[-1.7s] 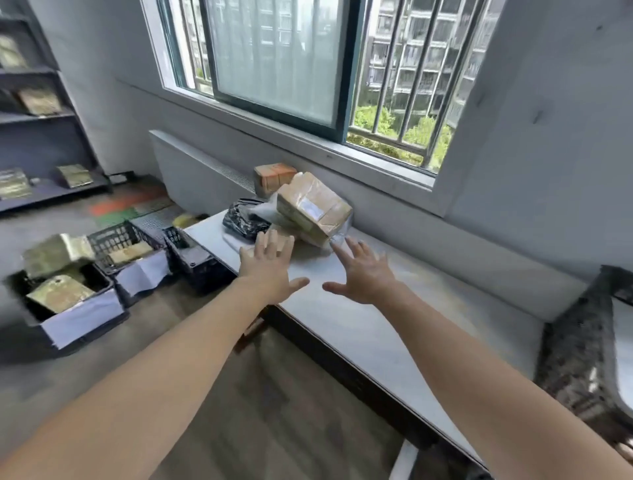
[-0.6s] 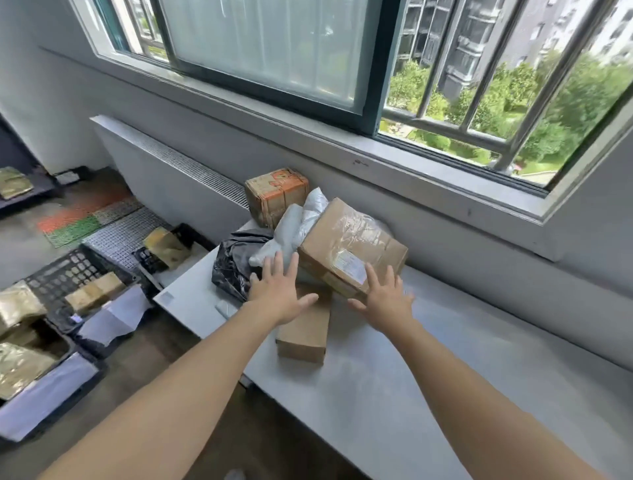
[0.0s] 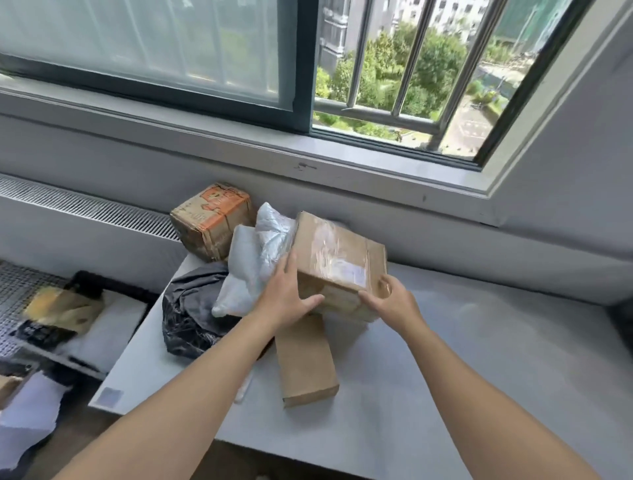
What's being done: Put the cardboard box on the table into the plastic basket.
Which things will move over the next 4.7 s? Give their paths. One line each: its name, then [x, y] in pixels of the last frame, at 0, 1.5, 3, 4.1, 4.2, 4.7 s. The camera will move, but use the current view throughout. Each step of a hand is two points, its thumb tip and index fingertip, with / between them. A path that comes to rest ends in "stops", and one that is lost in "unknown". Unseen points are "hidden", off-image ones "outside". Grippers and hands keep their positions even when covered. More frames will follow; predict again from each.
large taped cardboard box: [338, 265] [394, 247] [437, 191] [465, 187] [461, 186] [439, 185]
left hand: [324, 295]/[290, 244] [382, 215]/[356, 195] [428, 200]/[367, 154] [462, 211]/[391, 120] [457, 209]/[386, 119] [429, 204]/[353, 119]
right hand: [358, 293]/[377, 278] [478, 203]/[466, 216] [506, 200]/[557, 168] [516, 203]/outside [509, 202]/[629, 136] [480, 200]/[586, 130]

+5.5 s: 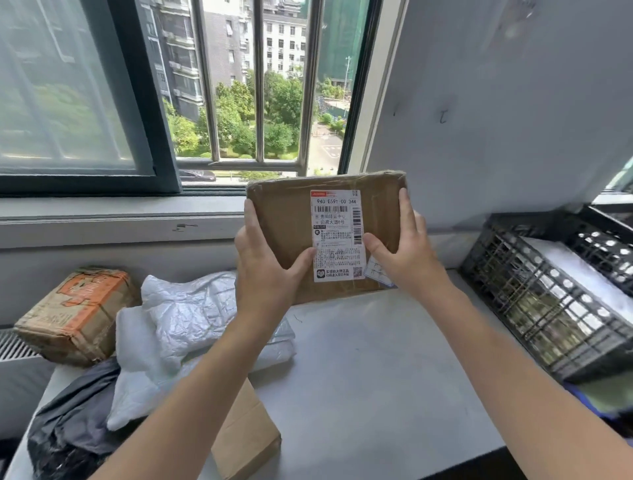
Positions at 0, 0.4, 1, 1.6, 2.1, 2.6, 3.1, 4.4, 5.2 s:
large taped cardboard box: [327, 236] [496, 240] outside outside outside outside outside outside outside
left hand: [313, 246]/[245, 198] [487, 250]/[426, 188] outside outside outside outside outside outside outside
right hand: [365, 233]/[406, 187] [537, 240]/[588, 197] outside outside outside outside outside outside outside

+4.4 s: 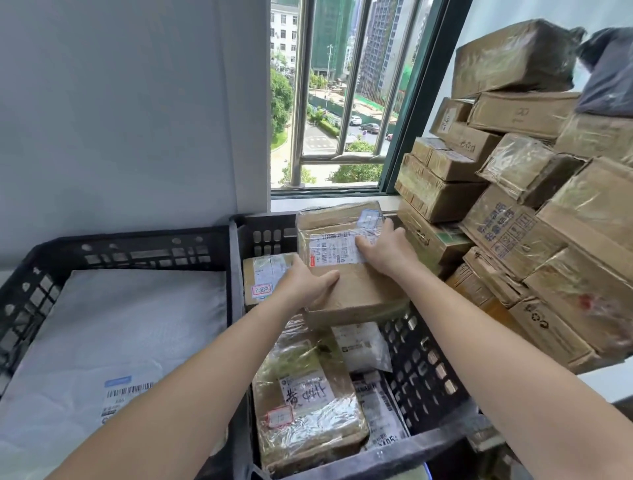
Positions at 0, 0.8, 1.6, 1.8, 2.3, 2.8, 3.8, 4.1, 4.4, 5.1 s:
large taped cardboard box: [348, 263] [316, 280] [322, 264] [315, 260] [299, 262] [320, 265] [313, 231] [299, 230] [324, 260] [358, 269]
left hand: [339, 269]/[297, 255] [331, 310]/[297, 266] [301, 282]/[293, 248] [295, 278]/[282, 250] [291, 289]/[270, 245] [302, 283]/[284, 245] [270, 220]/[257, 226] [252, 210]/[241, 221] [293, 223]/[265, 227] [357, 267]/[345, 246]
right hand: [358, 237]/[389, 220] [320, 268]/[345, 243] [335, 252]/[347, 245] [328, 249]/[340, 243] [312, 260]/[321, 241] [334, 261]/[345, 256] [349, 225]/[365, 223] [333, 224]/[347, 222] [348, 234]/[363, 260] [364, 245]/[378, 242]

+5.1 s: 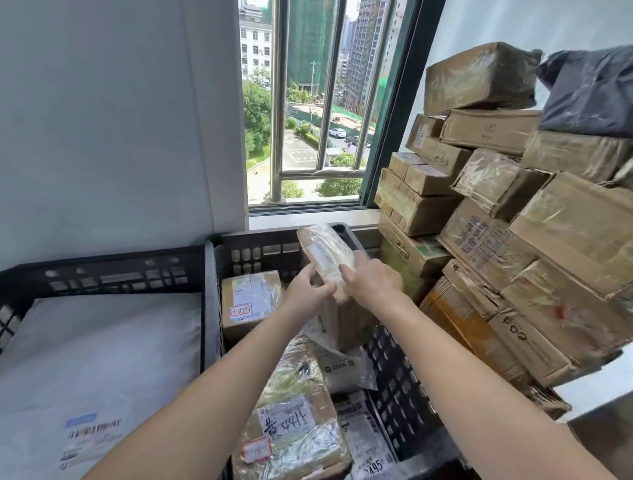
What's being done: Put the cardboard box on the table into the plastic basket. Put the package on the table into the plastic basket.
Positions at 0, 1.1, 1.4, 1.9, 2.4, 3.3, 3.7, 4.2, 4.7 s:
left hand: [336, 285]/[324, 263] [298, 291]/[280, 253] [244, 298]/[218, 256] outside unknown
right hand: [342, 262]/[357, 258] [312, 281]/[326, 250] [250, 279]/[264, 240] outside unknown

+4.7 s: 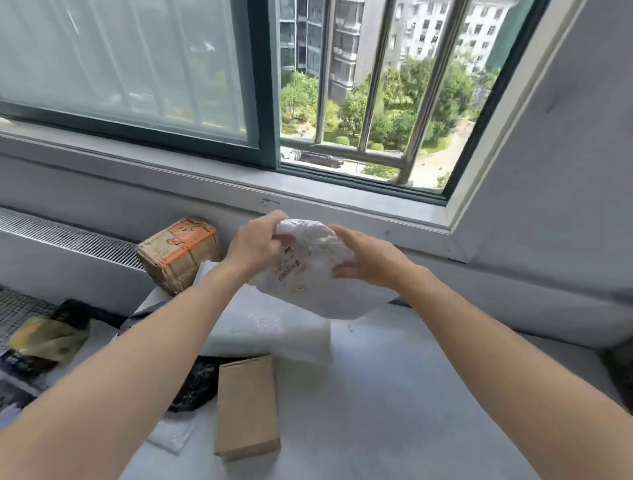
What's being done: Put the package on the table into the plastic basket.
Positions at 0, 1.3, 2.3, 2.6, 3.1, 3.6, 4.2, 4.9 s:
wrinkled white padded mailer: [318, 271] [374, 256] [375, 199] [370, 196] [366, 171] [365, 167] [583, 271] outside
left hand: [281, 238]/[286, 230] [357, 259]/[360, 252] [353, 218]/[341, 203] [364, 231]/[338, 202] [361, 216]/[331, 179] [358, 211]/[327, 173] [586, 314]/[522, 209] outside
right hand: [329, 272]/[328, 227] [391, 222]/[401, 183] [421, 207]/[458, 168] [415, 206]/[455, 163] [413, 212]/[459, 136] [410, 210]/[458, 137] outside outside

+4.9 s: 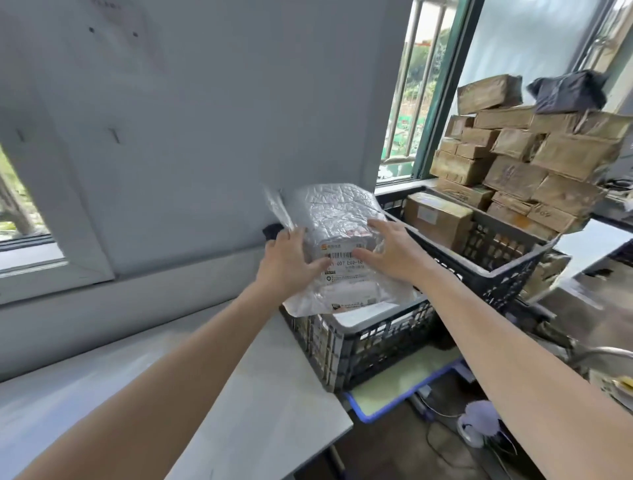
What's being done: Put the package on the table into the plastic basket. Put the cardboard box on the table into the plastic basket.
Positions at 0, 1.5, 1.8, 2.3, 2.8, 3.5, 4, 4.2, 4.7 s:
wrinkled white padded mailer: [336, 249] [343, 266] [344, 266] [344, 266] [344, 266] hidden hidden hidden hidden
left hand: [332, 258]/[304, 224] [356, 277]/[335, 258] [355, 259]/[331, 242] [295, 251]/[261, 233] [30, 454]/outside outside outside outside outside
right hand: [349, 252]/[365, 218] [354, 268]/[349, 253] [357, 256]/[350, 237] [295, 250]/[281, 221] [64, 429]/[34, 367] outside outside outside outside

